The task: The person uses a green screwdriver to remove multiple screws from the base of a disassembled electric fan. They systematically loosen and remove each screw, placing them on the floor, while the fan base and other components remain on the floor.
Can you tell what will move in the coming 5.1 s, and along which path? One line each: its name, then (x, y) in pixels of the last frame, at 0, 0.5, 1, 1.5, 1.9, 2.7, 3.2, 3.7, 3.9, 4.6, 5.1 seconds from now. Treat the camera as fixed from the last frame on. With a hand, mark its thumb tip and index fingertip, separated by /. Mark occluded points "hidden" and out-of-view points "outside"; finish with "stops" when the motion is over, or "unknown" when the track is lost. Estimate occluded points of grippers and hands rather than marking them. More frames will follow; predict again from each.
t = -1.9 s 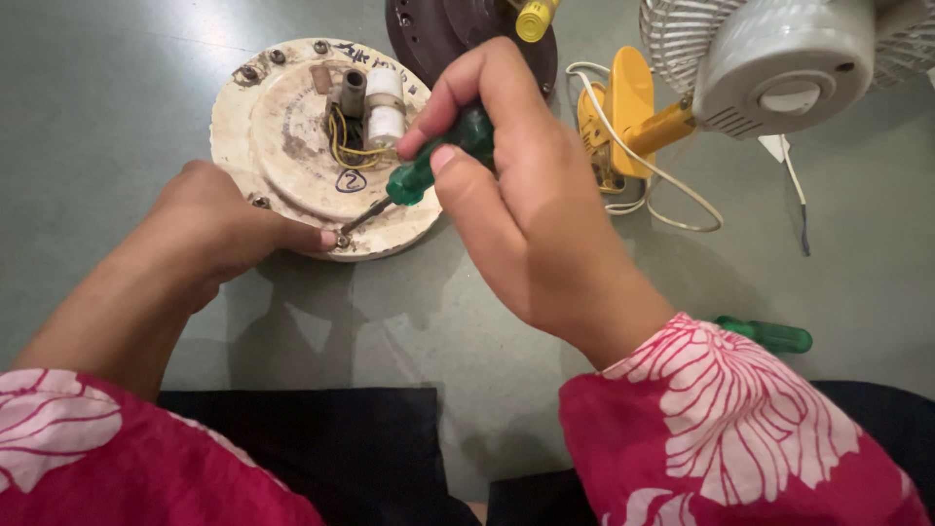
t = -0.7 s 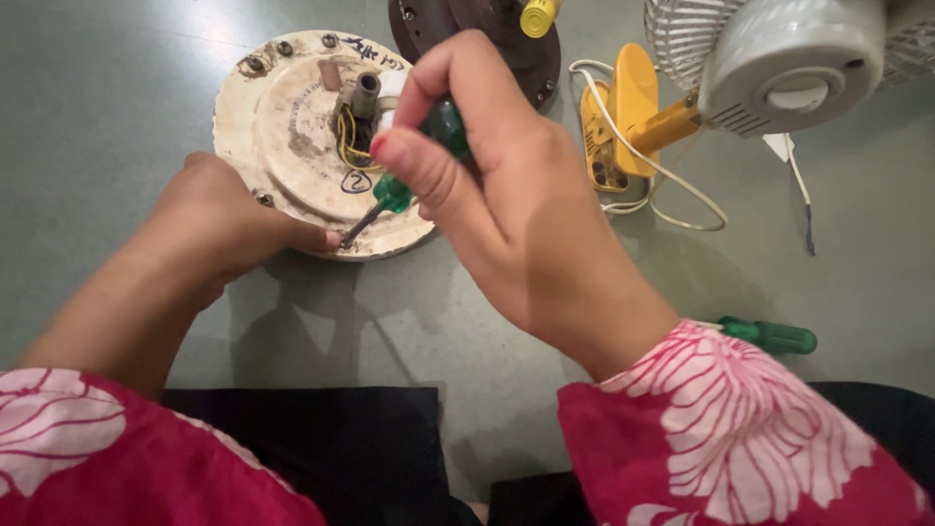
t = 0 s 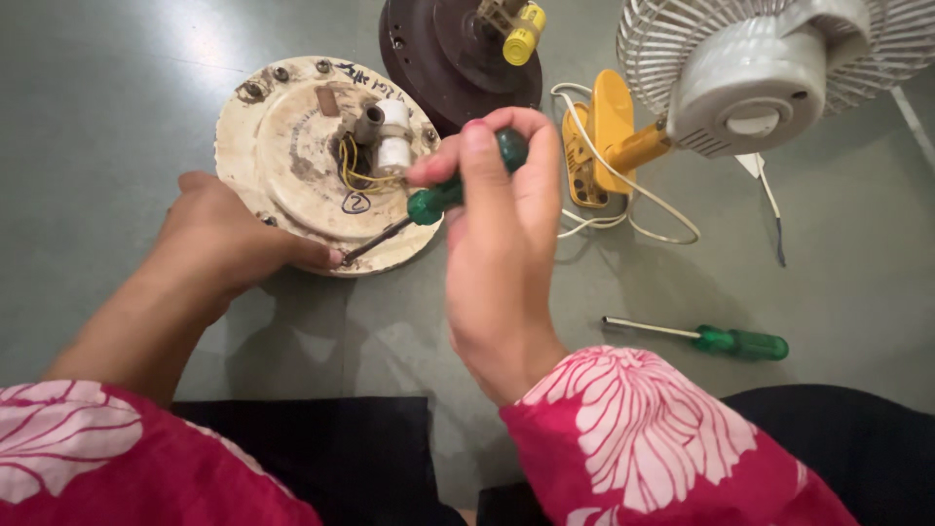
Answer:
large green-handled screwdriver: (434, 202) (431, 221) (428, 225) (449, 212) (455, 209) (443, 208) (425, 208) (422, 203) (421, 203) (418, 201) (407, 205)
left hand: (332, 255)/(215, 199) (334, 267)/(216, 204) (330, 259)/(221, 207) (326, 259)/(303, 223) (326, 245)/(216, 199) (332, 247)/(207, 196) (321, 248)/(205, 189) (330, 249)/(213, 192) (331, 249)/(209, 191) (326, 250)/(202, 196) (330, 264)/(268, 192)
right hand: (482, 118)/(476, 123) (519, 138)/(483, 173) (508, 150)/(483, 190) (553, 134)/(519, 162) (563, 132)/(530, 155) (544, 130)/(516, 147) (524, 103)/(499, 166) (508, 84)/(486, 152) (506, 73)/(483, 144) (507, 69)/(483, 137) (495, 83)/(470, 149)

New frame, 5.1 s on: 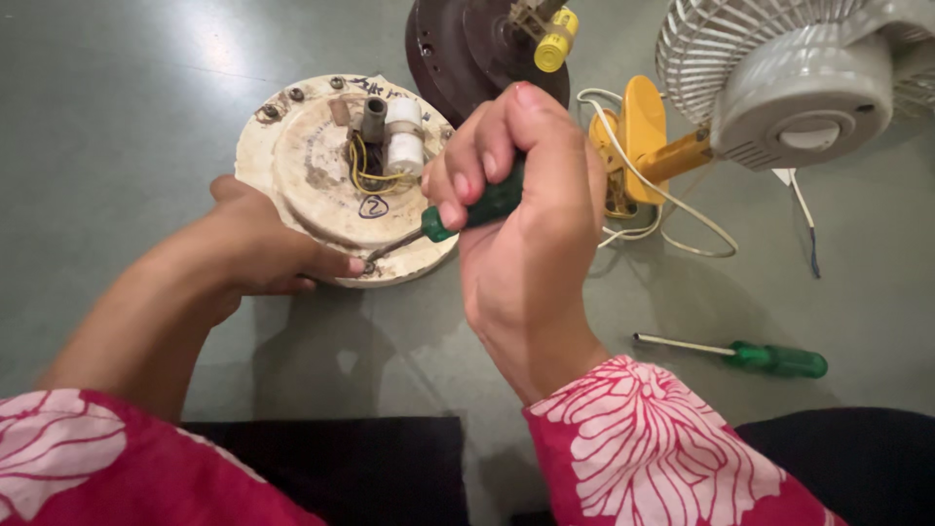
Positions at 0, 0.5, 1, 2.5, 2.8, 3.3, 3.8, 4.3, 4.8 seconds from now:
large green-handled screwdriver: (444, 219) (455, 218) (446, 211) (460, 207) (447, 197) (446, 204) (424, 209) (399, 190) (448, 204)
left hand: (360, 271)/(300, 197) (360, 266)/(268, 190) (360, 267)/(266, 188) (352, 267)/(221, 194) (352, 270)/(216, 191) (351, 280)/(317, 191) (360, 268)/(256, 189) (359, 278)/(318, 186) (354, 281)/(260, 188)
right hand: (539, 93)/(510, 161) (559, 90)/(528, 163) (576, 65)/(489, 149) (636, 61)/(534, 138) (560, 84)/(512, 111) (542, 94)/(498, 144) (455, 97)/(431, 139) (344, 201)/(377, 164) (415, 205)/(410, 207)

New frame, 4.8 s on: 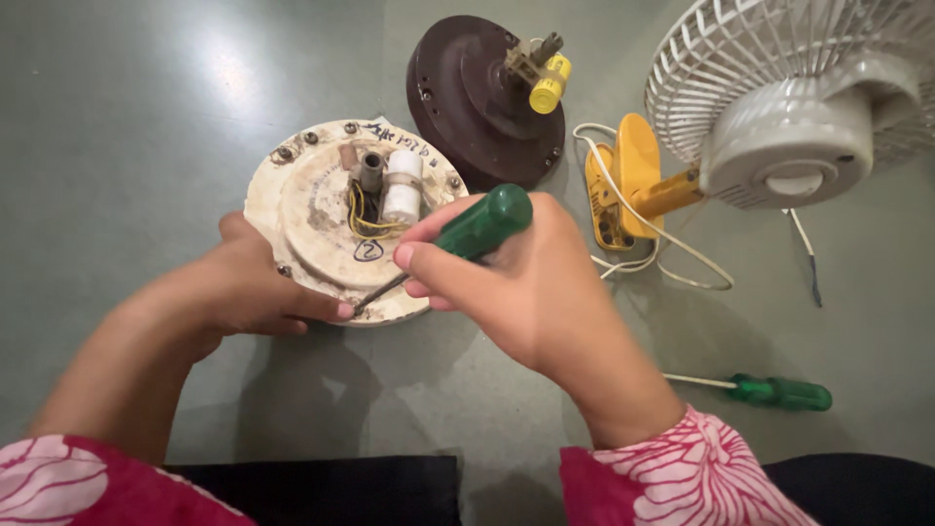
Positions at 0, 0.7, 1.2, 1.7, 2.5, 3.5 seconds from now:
large green-handled screwdriver: (440, 248) (438, 242) (446, 236) (455, 227) (443, 230) (432, 240)
small metal screw: (358, 310) (358, 310) (370, 299) (342, 293) hidden hidden
left hand: (350, 314)/(256, 222) (350, 305)/(237, 228) (361, 304)/(365, 278) (334, 299)/(322, 296) (339, 300)/(310, 304) (324, 302)/(314, 299)
right hand: (407, 252)/(403, 251) (402, 241)/(405, 241) (414, 238)/(416, 239) (426, 224)/(429, 222) (412, 229)/(415, 231) (408, 244)/(404, 233)

